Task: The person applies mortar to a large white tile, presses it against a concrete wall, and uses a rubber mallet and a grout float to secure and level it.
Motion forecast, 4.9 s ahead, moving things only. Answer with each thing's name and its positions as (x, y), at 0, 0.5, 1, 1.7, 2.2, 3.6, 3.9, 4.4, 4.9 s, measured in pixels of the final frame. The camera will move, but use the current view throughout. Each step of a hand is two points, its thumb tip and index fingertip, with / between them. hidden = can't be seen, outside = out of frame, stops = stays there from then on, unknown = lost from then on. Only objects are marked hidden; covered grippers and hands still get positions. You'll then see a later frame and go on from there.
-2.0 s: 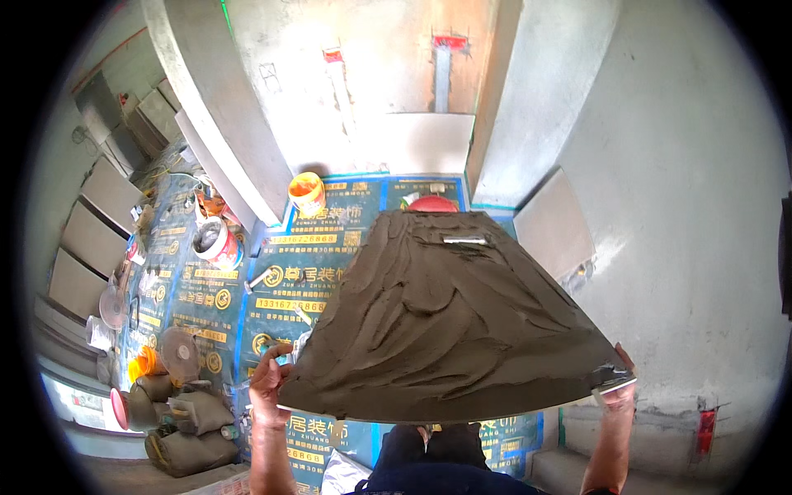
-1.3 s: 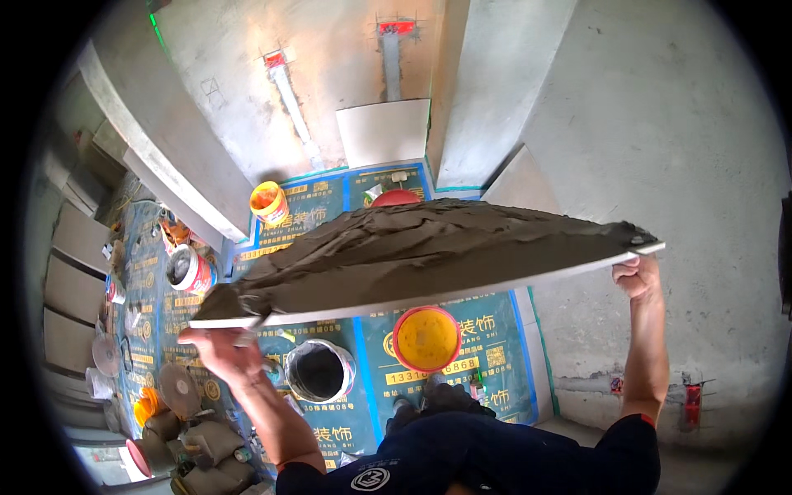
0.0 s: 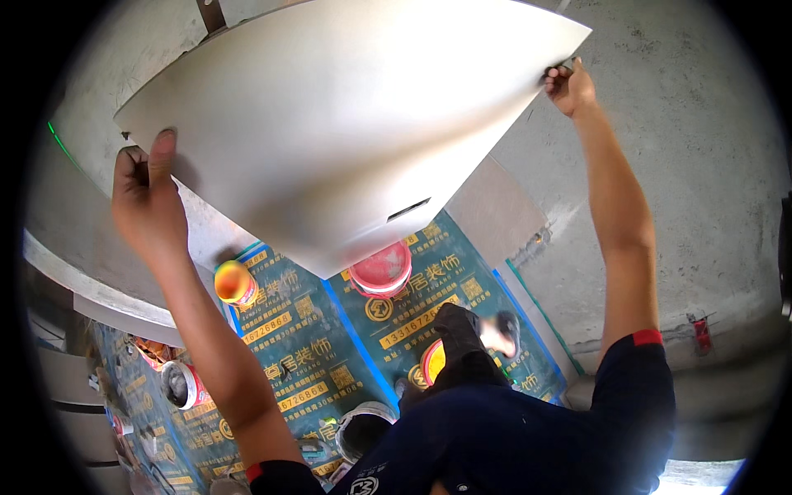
large white tile with rectangular cutout: (353, 130) (332, 104) (333, 96) (337, 103) (303, 67) (311, 14) outside outside outside
left hand: (166, 130)/(156, 177) (146, 79)/(136, 113) (182, 176)/(163, 184) (255, 226)/(254, 222) (240, 203)/(227, 197) (150, 113)/(158, 114) (143, 59)/(152, 62) (139, 39)/(137, 35) (135, 71)/(141, 61)
right hand: (576, 63)/(562, 74) (464, 110)/(473, 116) (447, 129)/(456, 131) (456, 129)/(465, 132) (446, 128)/(443, 129) (418, 35)/(417, 43) (416, 2)/(413, 19) outside/(413, 5) outside/(414, 4)

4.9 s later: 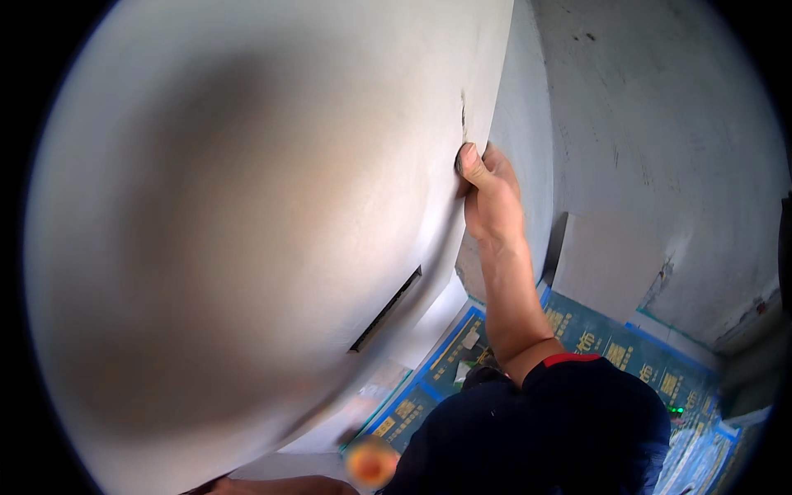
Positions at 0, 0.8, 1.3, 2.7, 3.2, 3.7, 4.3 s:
large white tile with rectangular cutout: (266, 241) (258, 252) (299, 265) (309, 246) (311, 248) (303, 231) (290, 225)
left hand: outside/(157, 469) outside/(177, 475) (233, 473)/(227, 458) (238, 445)/(235, 430) (237, 444)/(232, 429) (232, 432)/(221, 426) (224, 418)/(214, 409)
right hand: (466, 139)/(451, 132) (435, 123)/(417, 121) (437, 155)/(426, 151) (436, 150)/(428, 150) unknown

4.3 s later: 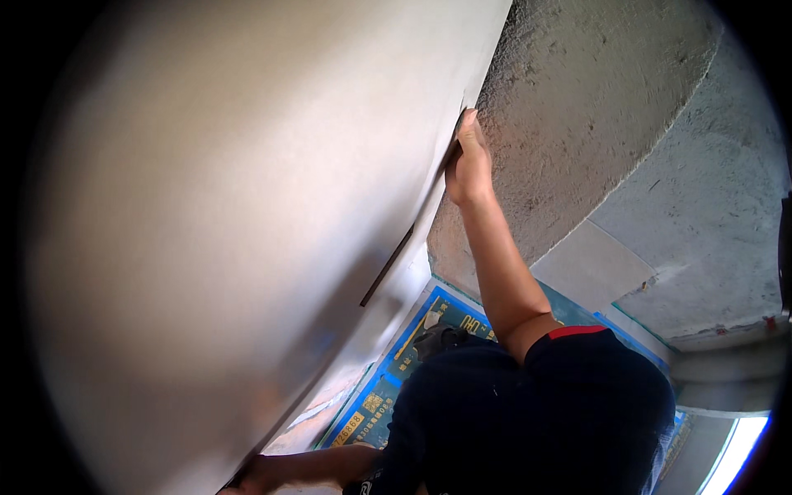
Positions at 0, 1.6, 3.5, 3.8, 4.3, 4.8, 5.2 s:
large white tile with rectangular cutout: (260, 217) (232, 162) (351, 265) (298, 226) (343, 294) (341, 314) (274, 341)
right hand: (471, 112)/(452, 105) (383, 104)/(405, 102) (386, 242)/(410, 223) unknown

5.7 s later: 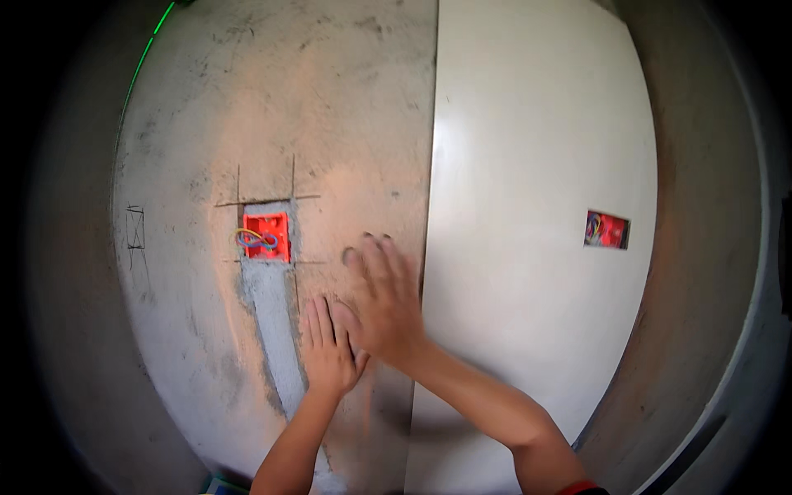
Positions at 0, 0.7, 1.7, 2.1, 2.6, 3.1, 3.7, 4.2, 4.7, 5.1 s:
left hand: (368, 341)/(330, 304) (277, 380)/(289, 374) (272, 349)/(235, 333) (290, 354)/(248, 338) (277, 374)/(243, 357) (275, 390)/(243, 369) (260, 389)/(233, 369) (434, 355)/(424, 314) unknown
right hand: (345, 305)/(363, 253) (331, 258)/(349, 205) (392, 357)/(369, 364) (342, 325)/(361, 284) (346, 410)/(373, 377) (383, 405)/(369, 397) (518, 418)/(511, 405) (704, 381)/(719, 389) outside outside

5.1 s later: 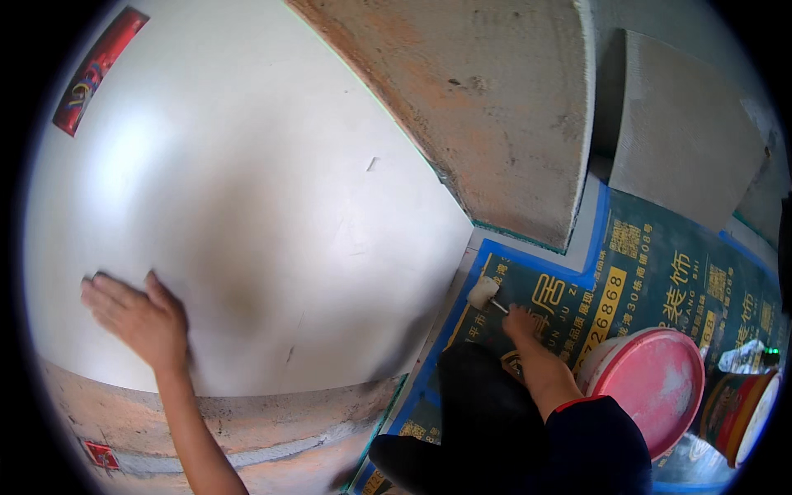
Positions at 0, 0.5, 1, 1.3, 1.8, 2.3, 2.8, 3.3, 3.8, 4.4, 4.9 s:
white-headed rubber mallet: (496, 304) (407, 188) (390, 161) (386, 165) (373, 153) (362, 159) (401, 177) (343, 300) (329, 322) (283, 352) (317, 291)
left hand: (157, 263)/(104, 255) (273, 206)/(222, 166) (269, 211)/(219, 172) (266, 213)/(220, 173) (268, 211)/(239, 165) (267, 208)/(244, 165) (162, 279)/(135, 246) (150, 300)/(116, 273) (149, 311)/(119, 286) (147, 318)/(123, 293) (142, 311)/(120, 279)
right hand: (508, 319)/(515, 310) (404, 215)/(389, 238) (387, 179)/(364, 210) (381, 184)/(360, 219) (373, 170)/(351, 206) (375, 177)/(355, 214) (417, 177)/(405, 214) (368, 278)/(358, 312) (359, 318)/(358, 357) (383, 280)/(374, 322) (377, 255)/(375, 300)

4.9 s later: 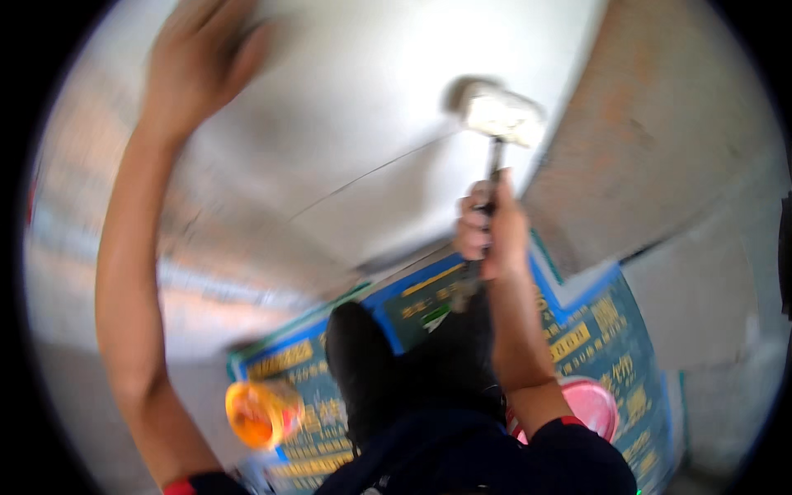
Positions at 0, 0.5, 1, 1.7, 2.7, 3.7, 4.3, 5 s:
white-headed rubber mallet: (496, 158) (505, 148) (570, 152) (572, 108) hidden hidden hidden hidden
left hand: (274, 7)/outside (247, 14)/outside (253, 55)/(270, 1) unknown
right hand: (518, 173)/(488, 202) (511, 162)/(476, 183) (568, 154)/(531, 158) (573, 111)/(537, 115) unknown

